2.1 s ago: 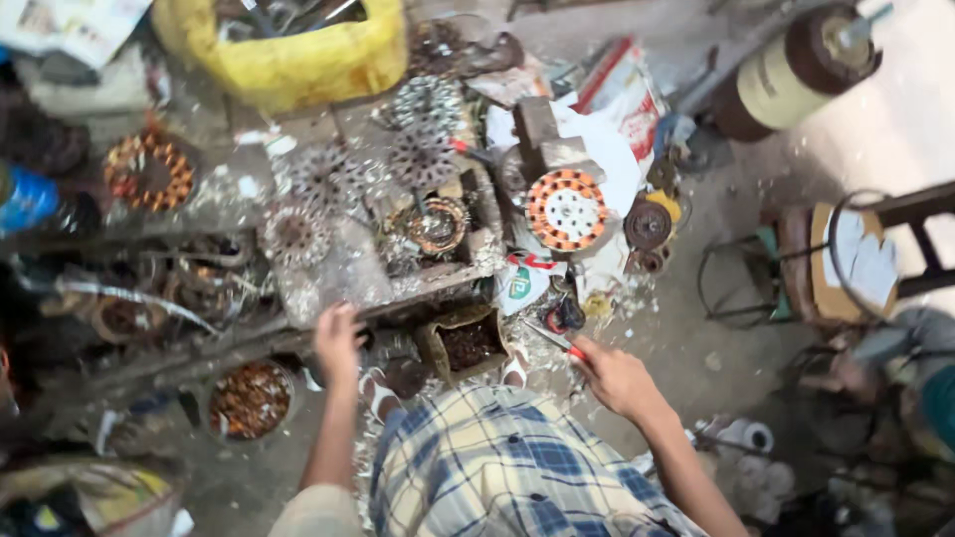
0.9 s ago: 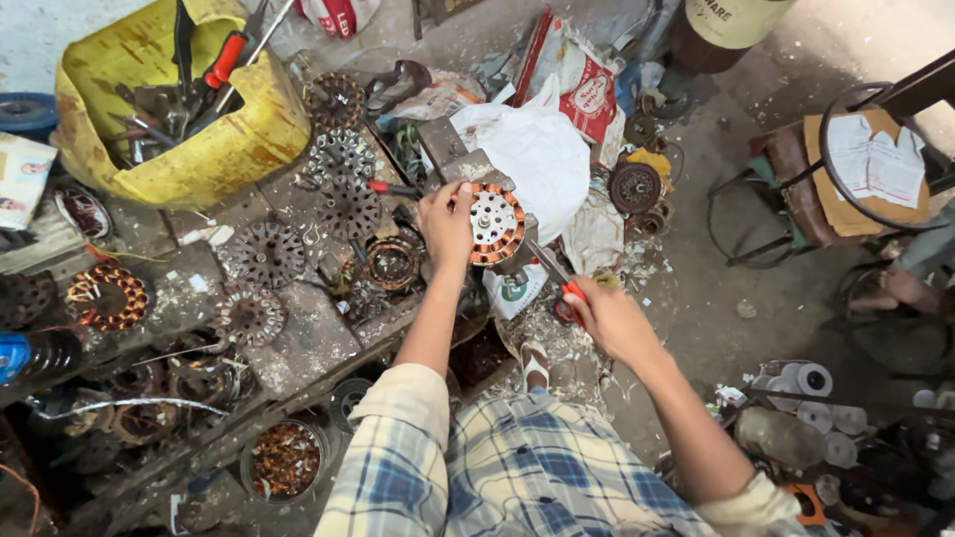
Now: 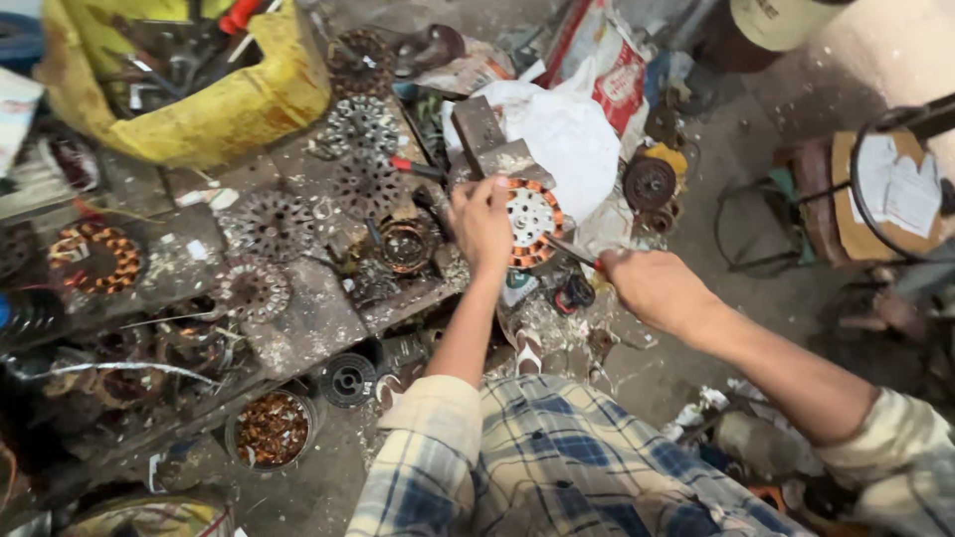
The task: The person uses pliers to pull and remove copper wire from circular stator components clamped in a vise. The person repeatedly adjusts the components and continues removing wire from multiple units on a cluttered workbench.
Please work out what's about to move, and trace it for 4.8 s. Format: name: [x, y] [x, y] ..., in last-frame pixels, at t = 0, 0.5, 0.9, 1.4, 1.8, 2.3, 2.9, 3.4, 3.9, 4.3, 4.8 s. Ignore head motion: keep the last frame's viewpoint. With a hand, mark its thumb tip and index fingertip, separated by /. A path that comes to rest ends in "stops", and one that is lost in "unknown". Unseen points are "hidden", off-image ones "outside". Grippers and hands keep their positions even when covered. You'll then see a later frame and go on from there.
red-handled long-nose pliers: [591, 261] [582, 266] [578, 263] [565, 276] [568, 254] [568, 262] [567, 267] [563, 290] [555, 281] [564, 278] [580, 283]
left hand: [503, 181]/[499, 181] [501, 186]/[497, 186] [499, 178]/[495, 176] [502, 161]/[496, 158] [496, 172]/[491, 165] [497, 175]/[492, 170] stops
right hand: [618, 282]/[618, 272] [596, 282]/[600, 271] [575, 277]/[583, 279] [564, 270]/[554, 283] [588, 270]/[587, 259] [560, 275]/[564, 257] [565, 282]/[570, 259] [570, 306]/[541, 307] [563, 296]/[541, 298] [565, 293]/[570, 293] [566, 293]/[569, 288]

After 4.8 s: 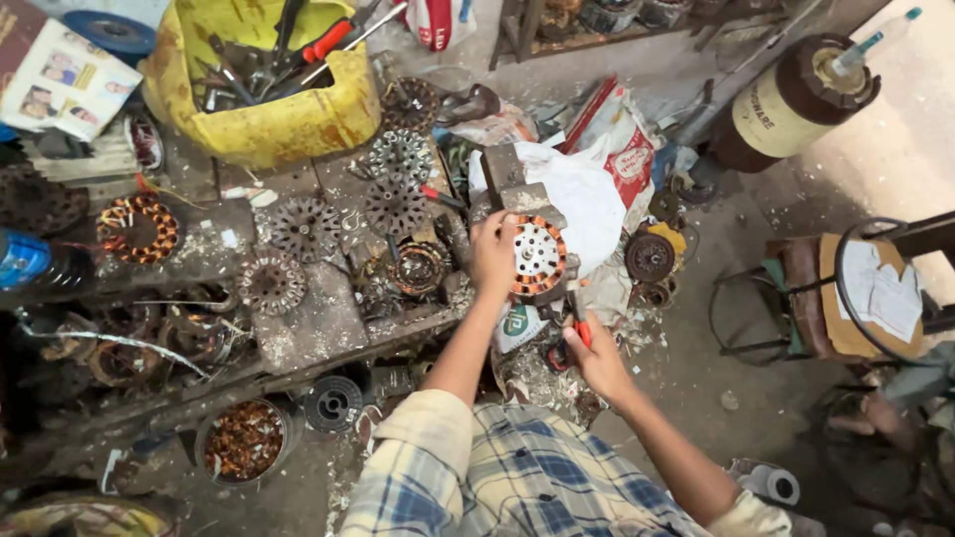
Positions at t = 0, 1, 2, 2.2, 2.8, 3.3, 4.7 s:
red-handled long-nose pliers: [579, 322] [570, 322] [563, 334] [560, 331] [554, 331] [552, 325] [547, 316]
left hand: [510, 216]/[507, 212] [498, 206]/[487, 208] [519, 224]/[514, 227] [518, 225]/[512, 227] [512, 221]/[507, 222] [505, 218]/[501, 218] [498, 218]/[495, 217]
right hand: [565, 330]/[568, 326] [578, 342]/[586, 335] [583, 357]/[582, 346] [575, 359]/[576, 351] [548, 350]/[560, 331] [548, 341]/[553, 335] [544, 330]/[542, 336]

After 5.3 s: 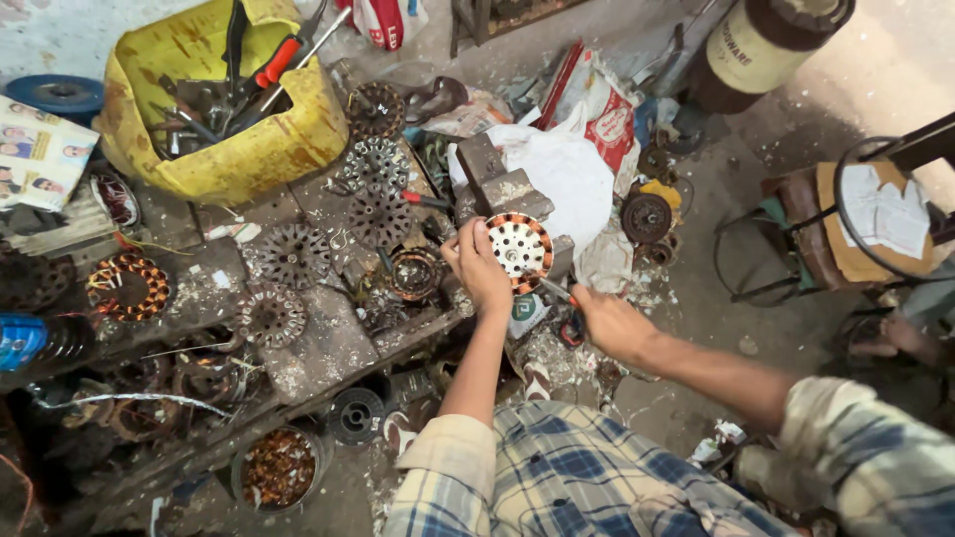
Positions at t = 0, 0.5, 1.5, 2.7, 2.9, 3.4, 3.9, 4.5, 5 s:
red-handled long-nose pliers: [569, 297] [587, 264] [569, 291] [568, 313] [532, 332] [589, 288] [591, 284] [573, 285] [568, 298]
left hand: [479, 228]/[480, 221] [498, 199]/[483, 203] [494, 205]/[483, 206] [490, 235]/[506, 243] [484, 241]/[503, 271] [467, 206]/[461, 210] [508, 204]/[497, 207] stops
right hand: [588, 317]/[581, 300] [599, 278]/[597, 276] [569, 305]/[568, 290] [567, 333]/[562, 323] [540, 344]/[544, 338] [604, 302]/[606, 294] [618, 296]/[612, 287] [596, 299]/[591, 288] [579, 320]/[582, 306]

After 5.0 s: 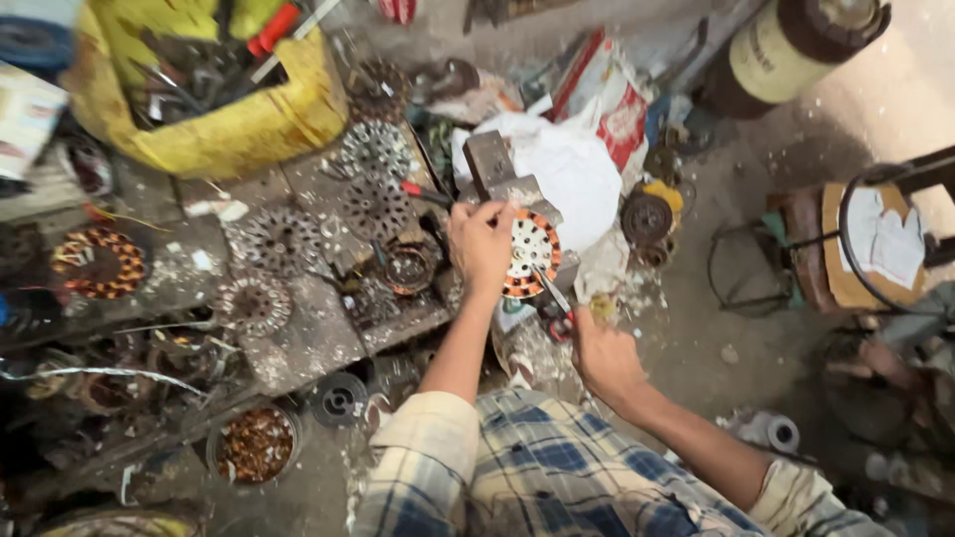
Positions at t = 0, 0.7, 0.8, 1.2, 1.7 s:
red-handled long-nose pliers: [566, 309] [568, 311] [564, 307] [558, 297] [571, 330]
right hand: [575, 332]/[580, 318] [565, 325]/[572, 305] [565, 320]/[569, 299] [558, 311]/[561, 306] [573, 348]/[547, 338]

